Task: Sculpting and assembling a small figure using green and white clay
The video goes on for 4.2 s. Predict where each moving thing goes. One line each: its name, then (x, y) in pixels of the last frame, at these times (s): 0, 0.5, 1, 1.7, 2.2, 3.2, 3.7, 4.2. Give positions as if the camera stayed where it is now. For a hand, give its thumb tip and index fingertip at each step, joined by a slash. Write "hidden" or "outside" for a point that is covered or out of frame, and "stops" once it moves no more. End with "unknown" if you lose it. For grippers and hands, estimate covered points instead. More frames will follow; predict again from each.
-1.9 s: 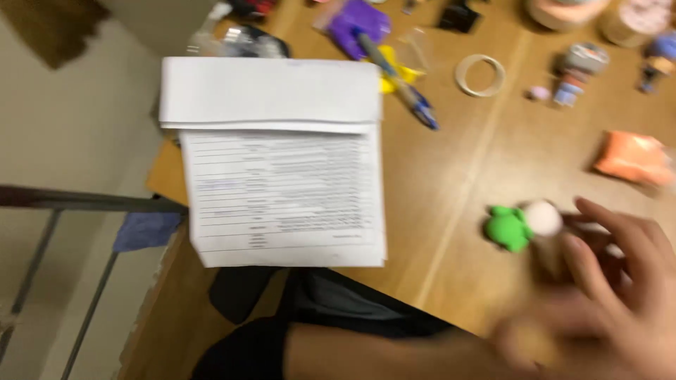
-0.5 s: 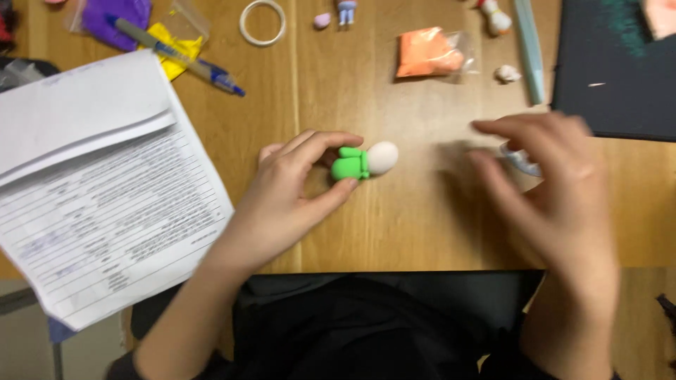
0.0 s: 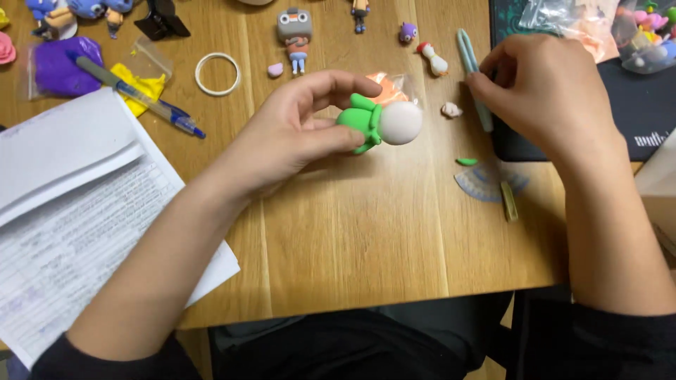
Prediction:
green and white clay figure: (377, 123) (358, 124) (359, 163) (350, 167) (350, 167) (344, 177) stops
small yellowish plastic sculpting tool: (509, 201) (504, 161) (506, 211) (418, 204) (404, 169) (360, 178) stops
left hand: (363, 140)/(375, 95) (347, 138)/(349, 97) (353, 153)/(360, 116) (421, 226)/(415, 215) (373, 211)/(368, 147) (332, 204)/(356, 161) stops
right hand: (478, 79)/(486, 87) (505, 198)/(524, 176) (516, 228)/(528, 218) (432, 243)/(470, 259) (424, 191)/(435, 176) (378, 189)/(391, 201) stops

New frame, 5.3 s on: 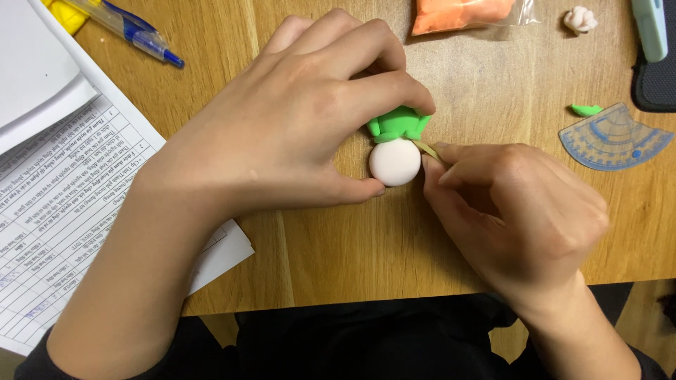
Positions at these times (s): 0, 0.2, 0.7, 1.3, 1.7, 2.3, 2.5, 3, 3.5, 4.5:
green and white clay figure: (396, 142) (396, 142) (396, 141) (392, 141) (389, 143) (397, 141) (409, 132) (399, 120) (405, 122) (404, 103)
small yellowish plastic sculpting tool: (431, 152) (431, 154) (433, 151) (426, 132) (427, 134) (652, 71) (620, 32) stops
left hand: (380, 180)/(415, 119) (379, 178)/(415, 119) (383, 176)/(412, 119) (380, 141)/(416, 115) (379, 143)/(419, 111) (359, 135)/(417, 101) (361, 142)/(410, 89) (321, 175)/(335, 87) (362, 165)/(382, 81) (395, 107)/(382, 104)
right hand: (439, 150)/(454, 181) (439, 151)/(453, 182) (442, 149)/(454, 179) (454, 148)/(448, 175) (456, 160)/(441, 174) (554, 147)/(579, 136) (414, 204)/(480, 128) (424, 151)/(400, 95) (408, 180)/(478, 88) (433, 121)/(432, 90)

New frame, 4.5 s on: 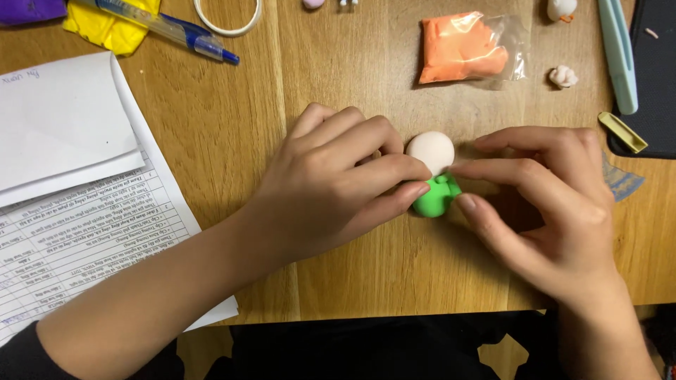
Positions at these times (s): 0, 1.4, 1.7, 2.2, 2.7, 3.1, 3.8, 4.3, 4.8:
left hand: (424, 178)/(413, 174) (416, 198)/(407, 166) (413, 212)/(399, 172) (415, 202)/(400, 171) (430, 213)/(442, 167) (433, 211)/(448, 178) (434, 209)/(436, 170) (426, 219)/(429, 171) (416, 199)/(414, 179)
right hand: (457, 192)/(457, 165) (452, 198)/(471, 168) (436, 219)/(463, 165) (436, 217)/(461, 170) (443, 214)/(463, 178) (448, 217)/(463, 180) (444, 220)/(458, 175) (443, 216)/(456, 179) (442, 213)/(455, 177)

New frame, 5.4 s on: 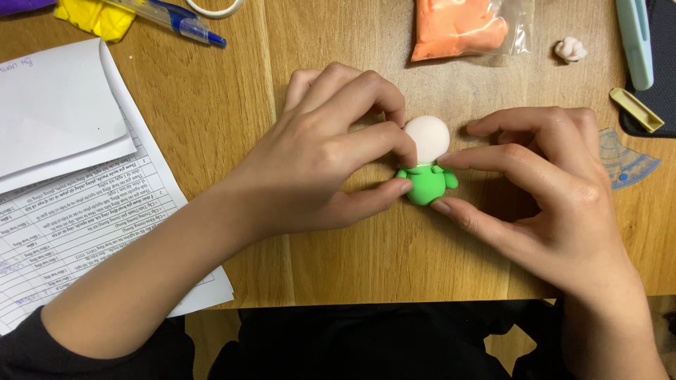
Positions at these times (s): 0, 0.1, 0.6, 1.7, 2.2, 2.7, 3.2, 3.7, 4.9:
green and white clay figure: (426, 163) (425, 163) (425, 163) (426, 164) (423, 164) (428, 165) (411, 164) (409, 170) (408, 175)
small yellowish plastic sculpting tool: (636, 110) (636, 110) (636, 110) (636, 110) (636, 110) (636, 110) (637, 106) (450, 200) (434, 188)
left hand: (411, 181)/(402, 162) (409, 170)/(404, 160) (402, 159)/(404, 155) (392, 193)/(409, 139) (406, 160)/(386, 170) (379, 168)/(446, 133) (424, 229)/(429, 122) (399, 209)/(440, 143) (389, 203)/(411, 171)
right hand: (438, 198)/(450, 159) (437, 198)/(450, 159) (436, 197)/(448, 161) (451, 188)/(473, 148) (435, 200)/(477, 168) outside (646, 116)/(656, 110) (461, 191)/(463, 202) (438, 183)/(448, 198)

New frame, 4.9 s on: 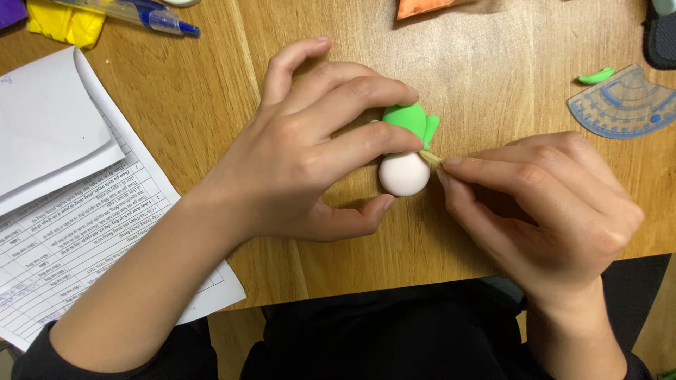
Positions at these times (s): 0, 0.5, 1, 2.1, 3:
small yellowish plastic sculpting tool: (435, 160) (436, 166) (485, 161) (432, 171) (443, 172)
right hand: (442, 156)/(454, 170) (446, 166)/(455, 177) (484, 160)/(508, 160) (441, 172)/(447, 188) (452, 168)/(465, 181)

